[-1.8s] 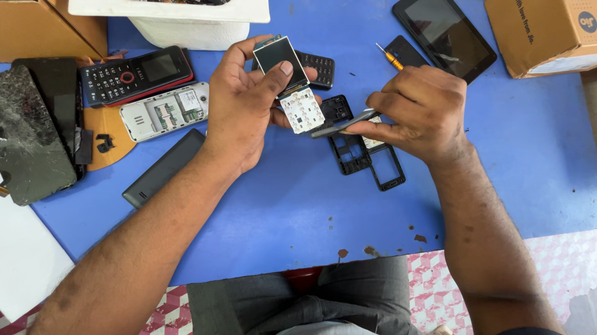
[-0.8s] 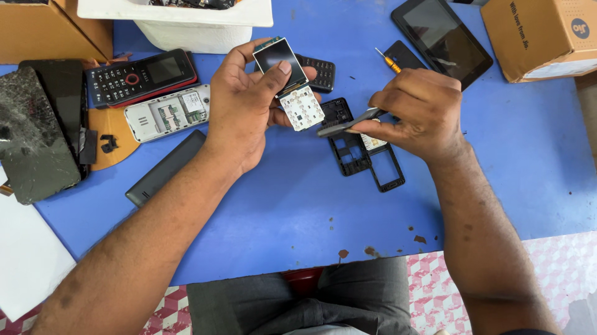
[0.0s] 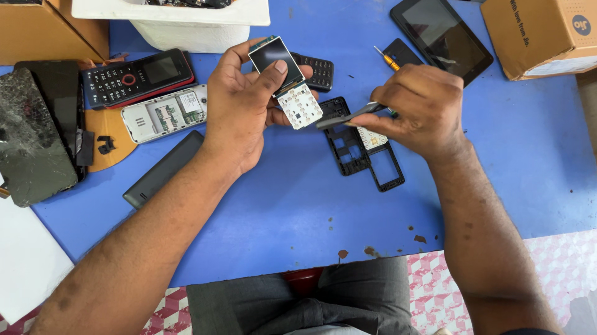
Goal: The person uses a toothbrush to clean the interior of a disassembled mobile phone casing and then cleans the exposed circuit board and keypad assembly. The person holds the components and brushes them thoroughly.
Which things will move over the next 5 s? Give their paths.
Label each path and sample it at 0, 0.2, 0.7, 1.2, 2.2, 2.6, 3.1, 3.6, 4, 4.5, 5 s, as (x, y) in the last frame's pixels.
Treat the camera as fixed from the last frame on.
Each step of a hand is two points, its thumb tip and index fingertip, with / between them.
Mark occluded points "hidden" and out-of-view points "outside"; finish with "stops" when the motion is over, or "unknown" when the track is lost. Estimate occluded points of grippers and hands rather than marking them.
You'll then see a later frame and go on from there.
grey toothbrush: (368, 109) (366, 111) (370, 108) (377, 101) (364, 114) (349, 123) (353, 121) (359, 119) (350, 122) (353, 121) (354, 121)
left hand: (282, 62)/(274, 43) (282, 62)/(273, 46) (280, 62)/(272, 45) (278, 60)/(273, 46) (286, 65)/(279, 51) (289, 70)/(281, 52) stops
right hand: (345, 124)/(379, 104) (346, 123)/(380, 103) (345, 123)/(377, 102) (360, 113)/(389, 96) (339, 132)/(372, 111) (329, 141)/(363, 120) (332, 138)/(366, 115) (338, 134)/(371, 112) (330, 140)/(366, 122) stops

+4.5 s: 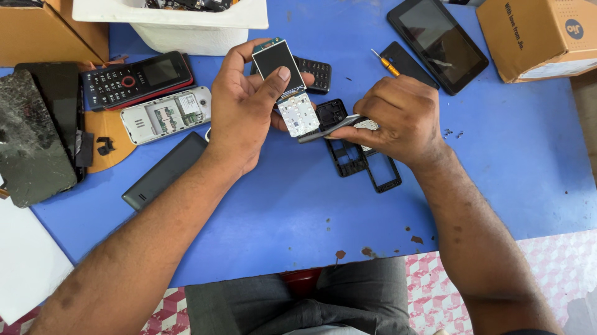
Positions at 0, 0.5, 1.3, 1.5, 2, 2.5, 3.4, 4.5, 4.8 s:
phone circuit board with screen: (286, 88) (287, 88) (285, 88) (284, 85) (281, 81) (286, 84) (294, 85) (287, 76) (282, 74)
grey toothbrush: (351, 120) (352, 120) (346, 121) (357, 116) (381, 91) (357, 115) (343, 112) (362, 97) (365, 97)
left hand: (286, 69)/(277, 45) (287, 70)/(276, 43) (284, 69)/(275, 43) (284, 67)/(273, 41) (278, 64)/(270, 40) (286, 70)/(272, 40) (295, 72)/(282, 55) (280, 62)/(267, 47) (273, 56)/(260, 46)
right hand: (330, 137)/(363, 119) (331, 137)/(365, 117) (325, 137)/(359, 118) (336, 129)/(371, 107) (355, 103)/(395, 82) (336, 130)/(367, 111) (335, 116)/(363, 104) (335, 105)/(364, 99) (340, 102)/(368, 95)

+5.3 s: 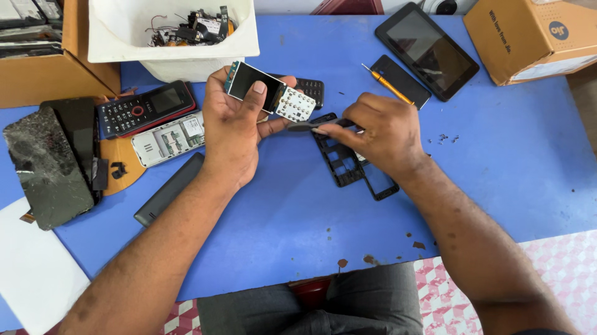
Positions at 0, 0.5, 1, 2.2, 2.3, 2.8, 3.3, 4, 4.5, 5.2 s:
phone circuit board with screen: (270, 93) (267, 93) (272, 94) (286, 114) (286, 113) (283, 106) (276, 101) (273, 97) (278, 101) (284, 105)
grey toothbrush: (339, 123) (351, 110) (354, 107) (341, 126) (353, 111) (350, 121) (345, 121) (343, 122) (347, 122) (361, 95)
left hand: (260, 78)/(248, 71) (256, 81)/(243, 71) (261, 82)/(250, 72) (287, 100)/(276, 81) (285, 102)/(274, 82) (280, 90)/(264, 77) (269, 87)/(258, 73) (263, 83)/(253, 71) (268, 88)/(257, 76) (279, 92)/(264, 77)
right hand: (328, 128)/(354, 118) (331, 117)/(354, 110) (332, 113)/(359, 106) (328, 134)/(353, 120) (331, 118)/(357, 109) (337, 130)/(362, 116) (329, 132)/(353, 119) (330, 130)/(353, 116) (325, 128)/(348, 116) (344, 98)/(369, 92)

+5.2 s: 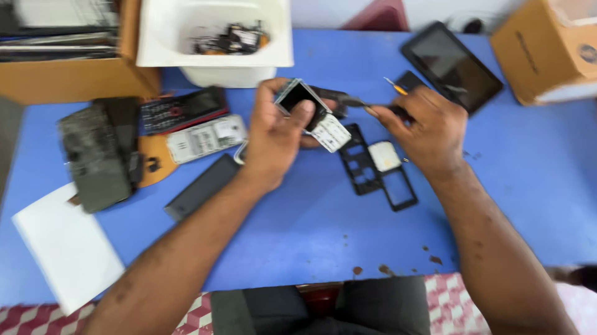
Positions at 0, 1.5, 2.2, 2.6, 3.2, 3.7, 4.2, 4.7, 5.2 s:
phone circuit board with screen: (312, 114) (339, 139) (350, 150) (355, 154) (356, 139) (358, 141) (361, 136) stops
grey toothbrush: (387, 109) (373, 150) (377, 155) (386, 146) (388, 123) (389, 123) (394, 117) stops
white plastic tub of phone parts: (215, 36) (215, 36) (215, 36) (215, 36) (214, 37) (217, 46) (216, 41) (219, 38) (222, 23)
left hand: (309, 102)/(296, 88) (330, 132)/(318, 123) (332, 144)/(330, 129) (330, 137)/(330, 123) (230, 88)/(229, 77) (231, 110)/(234, 94) (218, 120)/(225, 99) (212, 119)/(213, 79) (220, 116)/(192, 47)
right hand: (370, 111)/(395, 106) (348, 148)/(356, 133) (351, 151)/(361, 150) (355, 147)/(359, 154) (358, 126)/(359, 144) (358, 125)/(364, 146) (364, 122)/(366, 141) stops

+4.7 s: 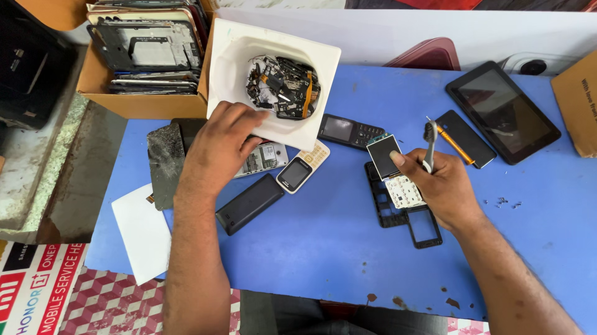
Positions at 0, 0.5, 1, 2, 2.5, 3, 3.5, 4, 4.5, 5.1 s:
phone circuit board with screen: (395, 171) (396, 169) (395, 170) (365, 147) (369, 146) (367, 146) (372, 140) (375, 140) (378, 146) (361, 150)
grey toothbrush: (429, 157) (430, 154) (430, 155) (416, 165) (409, 167) (421, 157) (418, 159) (446, 144) (439, 143) (405, 167)
white plastic tub of phone parts: (273, 84) (275, 75) (274, 68) (287, 82) stops
left hand: (261, 144)/(266, 112) (268, 142)/(253, 86) (278, 139)/(263, 86) (359, 145)/(360, 138) (361, 146)/(362, 135) (360, 144)/(360, 134) (359, 143)/(358, 136) (362, 145)/(353, 144) (365, 144)/(361, 134) (354, 138)/(361, 107)
right hand: (396, 159)/(398, 177) (397, 156)/(399, 175) (397, 157)/(399, 175) (394, 171)/(412, 163) (395, 168)/(425, 166) (402, 155)/(429, 163) (404, 148)/(426, 160) (424, 135)/(441, 156) (440, 139)/(443, 136) (394, 167)/(404, 161)

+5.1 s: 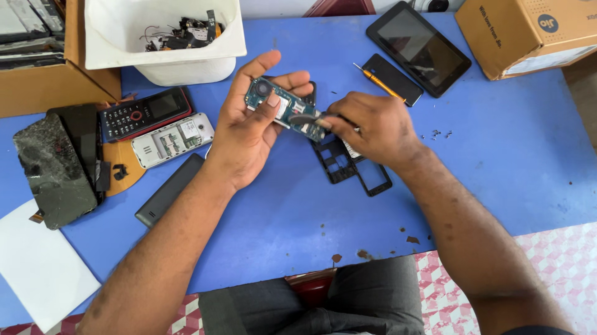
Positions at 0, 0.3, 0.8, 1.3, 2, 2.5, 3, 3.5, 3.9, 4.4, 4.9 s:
phone circuit board with screen: (286, 109) (280, 100) (278, 94) (283, 96) (307, 115) (305, 122) (295, 135) (296, 139) (295, 136) (297, 116) (298, 119)
grey toothbrush: (336, 120) (334, 121) (360, 88) (344, 112) (339, 112) (350, 96) (364, 89) (345, 107) (351, 97) (350, 98) (332, 114)
left hand: (275, 95)/(275, 59) (270, 88)/(267, 52) (265, 85)/(266, 59) (272, 88)/(274, 61) (307, 121)/(301, 73) (300, 121)/(307, 77) (299, 123)/(302, 93) (298, 128)/(308, 86) (297, 127)/(308, 89) (298, 129)/(303, 81) (302, 127)/(307, 79)
right hand: (325, 122)/(333, 114) (322, 122)/(336, 113) (343, 90)/(355, 93) (333, 106)/(344, 101) (333, 114)/(341, 105) (337, 99)/(348, 86) (350, 88)/(362, 74) (332, 114)/(339, 98) (337, 102)/(346, 86) (335, 101)/(343, 82) (327, 123)/(335, 102)

